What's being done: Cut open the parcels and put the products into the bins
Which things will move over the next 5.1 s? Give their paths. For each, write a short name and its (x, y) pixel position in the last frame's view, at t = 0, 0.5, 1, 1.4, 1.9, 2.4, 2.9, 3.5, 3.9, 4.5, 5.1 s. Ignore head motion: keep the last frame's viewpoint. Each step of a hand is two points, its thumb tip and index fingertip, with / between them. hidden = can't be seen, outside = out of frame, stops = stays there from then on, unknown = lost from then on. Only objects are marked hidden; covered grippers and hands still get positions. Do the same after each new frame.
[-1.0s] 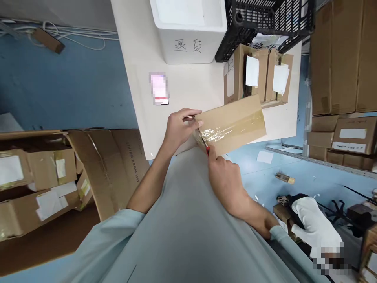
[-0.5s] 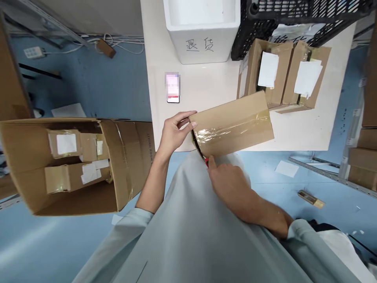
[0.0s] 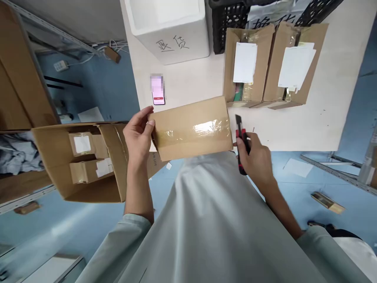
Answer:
long cardboard parcel: (191, 128) (186, 131) (185, 131) (184, 132) (188, 129) (197, 130) (184, 138) (198, 128) (207, 127) (201, 124) (197, 128)
red and black utility knife: (242, 145) (277, 134) (258, 135) (232, 140) (225, 156) (255, 134) (241, 128) stops
left hand: (156, 118)/(153, 108) (227, 130)/(226, 125) (231, 132)/(226, 126) (229, 136)/(229, 128) (227, 133)/(230, 124) (185, 140)/(170, 122) (141, 143)/(125, 132) (150, 131)/(151, 124) (160, 124)/(165, 121) (154, 154)/(154, 156) (191, 143)/(198, 132)
right hand: (238, 137)/(240, 137) (244, 141)/(239, 136) (236, 145)/(235, 134) (229, 146)/(237, 132) (233, 158)/(236, 152) (255, 137)/(262, 129) (230, 126)/(230, 127) (240, 131)/(240, 132) (240, 132)/(243, 131) (221, 107)/(228, 91) (243, 126)/(243, 98)

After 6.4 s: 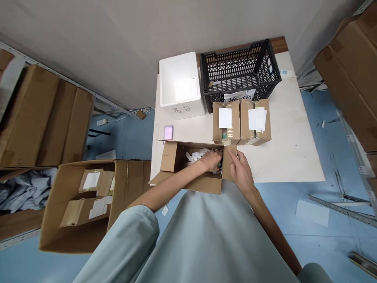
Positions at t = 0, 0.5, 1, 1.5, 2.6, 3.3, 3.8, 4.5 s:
green product box: (218, 164) (212, 159) (184, 142) (183, 137) (186, 130) (229, 116) (227, 93) hidden
left hand: (217, 169)/(220, 155) (208, 165)/(212, 151) (163, 133)/(177, 107) (135, 108)/(156, 114) (160, 126)/(168, 116) (211, 109)/(208, 98) (229, 97)/(219, 90) unknown
right hand: (233, 163)/(226, 150) (232, 163)/(227, 151) (190, 174)/(200, 154) (171, 164)/(186, 145) (168, 159)/(178, 143) (228, 134)/(233, 126) (233, 98)/(233, 95) unknown

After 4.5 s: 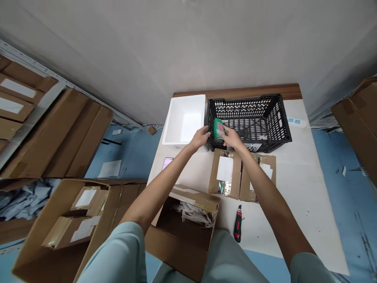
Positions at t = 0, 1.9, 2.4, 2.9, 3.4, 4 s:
long cardboard parcel: (184, 228) outside outside outside hidden hidden

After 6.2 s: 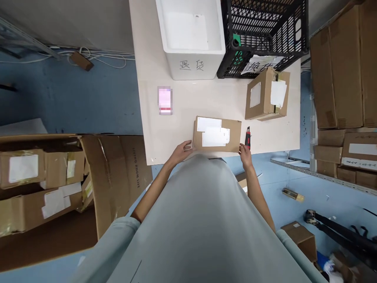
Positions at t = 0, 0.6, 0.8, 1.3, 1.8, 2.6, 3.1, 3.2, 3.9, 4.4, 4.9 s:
cardboard parcel with white labels: (217, 134) (216, 131) (219, 127) (223, 129) (221, 128) (221, 129) (221, 125) (223, 127) (230, 126) (233, 126) (211, 134)
left hand: (197, 148)/(193, 141) (194, 150)/(198, 142) (197, 146)/(198, 135) (203, 144)/(200, 132) (205, 150)/(205, 141) (200, 143)/(198, 136) (205, 146)/(203, 141) (205, 140)/(202, 136) (220, 139)/(217, 133) (230, 142)/(226, 131) (196, 142)/(192, 140)
right hand: (240, 144)/(236, 142) (235, 147)/(232, 144) (243, 140)/(242, 134) (252, 131)/(247, 127) (240, 139)/(238, 138) (247, 133)/(242, 131) (244, 139)/(240, 138) (249, 132)/(244, 129) (252, 128)/(246, 127) (254, 127)/(248, 128) (231, 132)/(226, 132)

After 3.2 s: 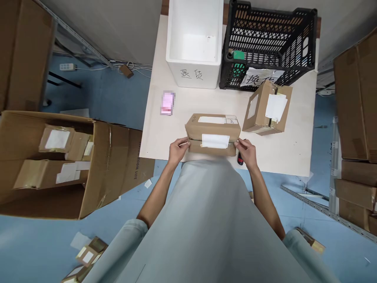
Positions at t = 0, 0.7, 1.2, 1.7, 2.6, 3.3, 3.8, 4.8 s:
red and black utility knife: (240, 157) (240, 157) (240, 157) (240, 157) (240, 157) (240, 157) (240, 157) (246, 142)
cardboard parcel with white labels: (213, 134) (220, 134) (222, 135) (198, 138) (208, 141) (205, 137) (205, 137) (215, 138)
cardboard parcel with white labels: (268, 108) (268, 108) (268, 108) (268, 108) (268, 108) (267, 108) (248, 102) (247, 97)
left hand: (189, 143)/(189, 139) (200, 144)/(201, 137) (208, 148)/(207, 137) (178, 143)/(179, 142) (188, 141)/(188, 141) (255, 130)/(261, 124) (240, 127)/(242, 118) (192, 143)/(192, 136)
right hand: (235, 143)/(234, 140) (241, 140)/(240, 139) (243, 140)/(241, 140) (211, 139)/(211, 139) (233, 139)/(229, 142) (274, 124)/(273, 124) (258, 118)/(256, 118) (242, 140)/(243, 139)

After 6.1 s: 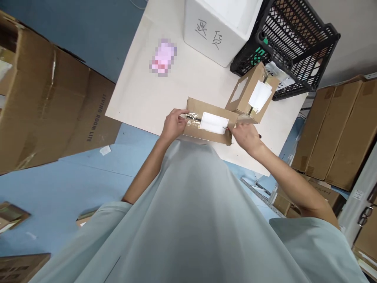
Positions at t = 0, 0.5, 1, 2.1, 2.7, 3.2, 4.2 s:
red and black utility knife: (236, 128) (243, 136) (252, 137) (247, 122) (245, 127) (240, 135) (179, 119)
cardboard parcel with white labels: (211, 123) (207, 123) (204, 118) (199, 118) (201, 118) (204, 120) (211, 121)
left hand: (185, 121)/(189, 112) (183, 120)/(186, 113) (190, 121)/(194, 113) (224, 131)/(229, 120) (224, 133)/(230, 123) (225, 130)/(229, 122) (185, 104)/(189, 100)
right hand: (228, 131)/(230, 131) (236, 136)/(234, 134) (235, 138)/(231, 135) (232, 127)/(230, 124) (231, 134)/(230, 132) (233, 140)/(231, 138) (189, 123)/(185, 127)

